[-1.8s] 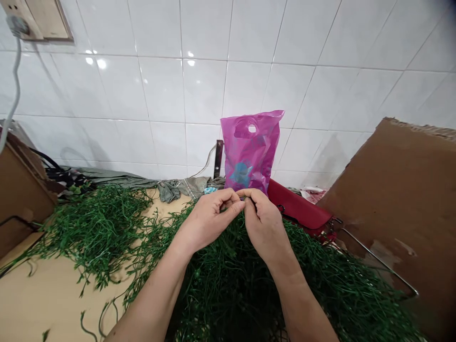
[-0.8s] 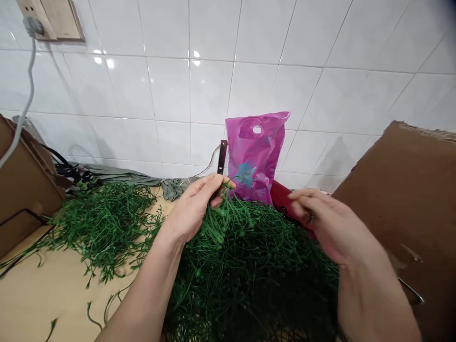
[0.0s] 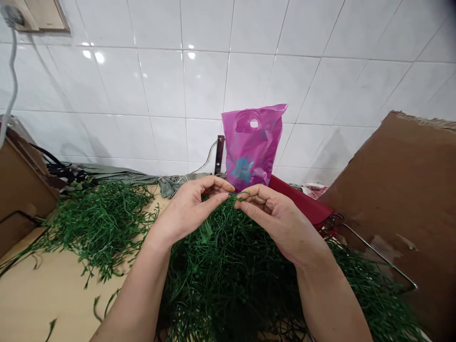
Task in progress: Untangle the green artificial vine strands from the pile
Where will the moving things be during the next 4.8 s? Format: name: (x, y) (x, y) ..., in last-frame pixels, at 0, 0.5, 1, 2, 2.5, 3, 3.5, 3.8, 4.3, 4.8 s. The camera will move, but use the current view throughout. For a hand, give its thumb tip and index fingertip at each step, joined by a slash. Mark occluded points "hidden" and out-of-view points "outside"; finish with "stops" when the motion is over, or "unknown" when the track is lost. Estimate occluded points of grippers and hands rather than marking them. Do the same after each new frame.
green artificial vine strand: (234, 200) (237, 198) (261, 217) (239, 200) (239, 197) (232, 214) (240, 196) stops
left hand: (231, 194)/(233, 192) (232, 196)/(230, 204) (250, 202)/(246, 212) (239, 198)/(234, 205) (240, 194)/(234, 205) (240, 187)/(237, 202) (246, 197)/(242, 196) (244, 195)/(241, 196) (242, 200)/(238, 197) (236, 200)/(241, 198)
right hand: (240, 202)/(239, 200) (245, 195)/(242, 204) (283, 189)/(283, 197) (239, 199)/(239, 205) (243, 194)/(241, 209) (289, 190)/(282, 196) (247, 200)/(242, 204) (246, 198)/(246, 205) (244, 199)/(243, 202) (243, 206)/(244, 206)

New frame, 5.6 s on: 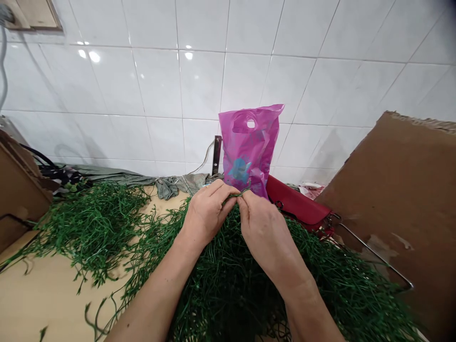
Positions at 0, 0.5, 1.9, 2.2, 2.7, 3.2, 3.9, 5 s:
green artificial vine strand: (237, 196) (208, 196) (236, 189) (243, 195) (250, 193) (258, 190) (253, 189) (257, 190)
left hand: (234, 196)/(239, 196) (214, 177)/(213, 185) (237, 188)/(239, 191) (236, 186)/(244, 193) (236, 194)/(227, 211) (242, 199)/(235, 209) (250, 200)/(242, 207) (245, 200)/(238, 209)
right hand: (241, 199)/(239, 212) (246, 208)/(245, 214) (247, 200)/(247, 198) (234, 201)/(232, 204) (243, 202)/(245, 192) (249, 199)/(250, 188) (251, 198)/(252, 195) (248, 199)/(240, 200)

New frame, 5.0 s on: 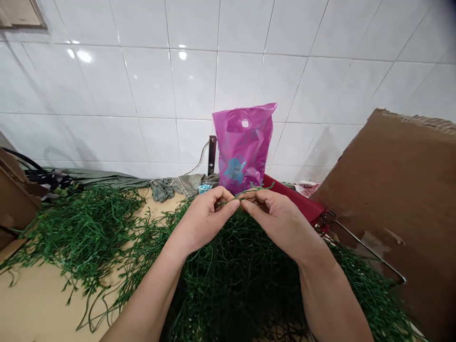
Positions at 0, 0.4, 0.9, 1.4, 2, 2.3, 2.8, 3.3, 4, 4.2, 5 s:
green artificial vine strand: (251, 191) (254, 191) (243, 190) (233, 250) (226, 285) (215, 273) (216, 284) (221, 270) (221, 274) (218, 271) (240, 282)
left hand: (239, 202)/(232, 210) (239, 201)/(235, 212) (239, 202)/(233, 213) (230, 265)/(218, 268) (219, 285)/(216, 290) (216, 282)/(202, 290) (218, 292)/(207, 302) (209, 264)/(201, 274) (220, 285)/(219, 276) (220, 283)/(217, 274) (217, 293)/(217, 292)
right hand: (241, 200)/(234, 201) (246, 195)/(237, 195) (260, 196)/(253, 193) (229, 263)/(221, 268) (242, 286)/(223, 287) (232, 279)/(218, 282) (219, 287)/(226, 310) (235, 268)/(232, 273) (228, 285)/(222, 280) (230, 289)/(224, 276) (234, 291)/(229, 301)

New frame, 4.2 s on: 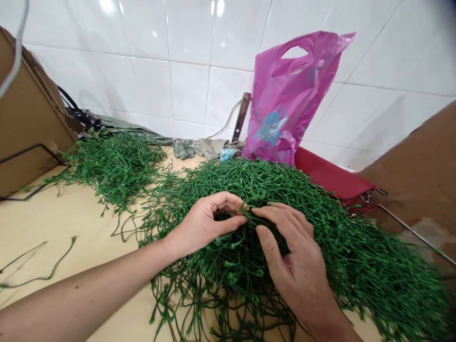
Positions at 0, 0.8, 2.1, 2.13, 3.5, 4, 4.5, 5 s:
green artificial vine strand: (247, 210) (273, 220) (263, 212) (262, 213) (267, 220) (357, 218) (243, 201) (243, 187)
left hand: (248, 221)/(245, 214) (243, 227)/(245, 225) (253, 225)/(251, 232) (254, 225)/(252, 233) (270, 224)/(271, 230) (254, 197)/(253, 209) (265, 208)/(255, 211) (246, 194)/(260, 190)
right hand: (259, 227)/(253, 215) (264, 228)/(259, 235) (271, 217)/(263, 226) (273, 215)/(266, 225) (275, 221)/(265, 237) (340, 193)/(325, 201) (265, 204)/(266, 210) (250, 218)/(247, 199)

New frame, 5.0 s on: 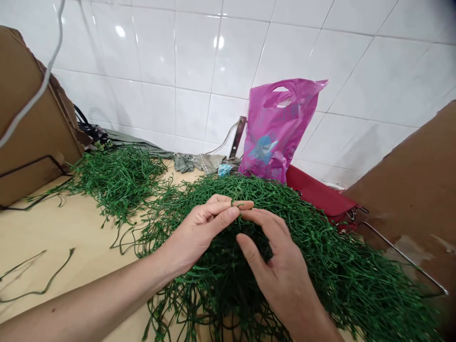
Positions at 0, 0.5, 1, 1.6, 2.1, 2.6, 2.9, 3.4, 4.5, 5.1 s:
green artificial vine strand: (237, 204) (301, 163) (272, 192) (214, 240) (250, 205) (220, 203) (238, 191) (255, 191) (306, 187) (250, 191)
left hand: (240, 210)/(252, 207) (242, 213)/(251, 195) (243, 217)/(239, 199) (230, 196)/(227, 196) (205, 173)/(223, 183) (214, 182)/(231, 189) (209, 176)/(227, 191) (250, 158)/(245, 158) (277, 153)/(263, 168) (291, 159)/(264, 184)
right hand: (243, 232)/(241, 215) (260, 182)/(258, 188) (244, 191)/(243, 185) (228, 218)/(228, 202) (279, 197)/(272, 198) (229, 213)/(239, 206) (257, 196)/(249, 195) (265, 193)/(263, 210) (280, 161)/(279, 171) (277, 163)/(268, 169)

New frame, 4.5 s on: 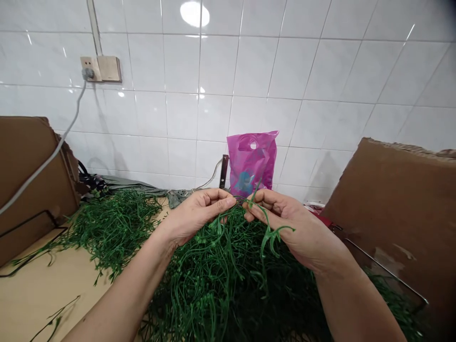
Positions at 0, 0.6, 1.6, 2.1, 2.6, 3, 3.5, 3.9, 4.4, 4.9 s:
green artificial vine strand: (265, 223) (228, 230) (213, 211) (239, 237) (224, 231) (224, 229) (206, 207) (203, 197) (217, 212) (254, 228)
left hand: (241, 200)/(237, 209) (249, 205)/(238, 223) (242, 208)/(239, 219) (240, 214)/(238, 216) (233, 203)/(229, 205) (244, 213)/(235, 212) (238, 205)/(229, 208) (216, 187)/(205, 192) (229, 201)/(222, 200) (232, 211)/(227, 206)
right hand: (245, 205)/(247, 211) (243, 207)/(240, 210) (247, 208)/(249, 211) (250, 217)/(249, 212) (279, 200)/(273, 191) (245, 203)/(238, 203) (239, 215)/(240, 214) (245, 228)/(254, 232) (233, 209)/(233, 204) (229, 209)/(237, 214)

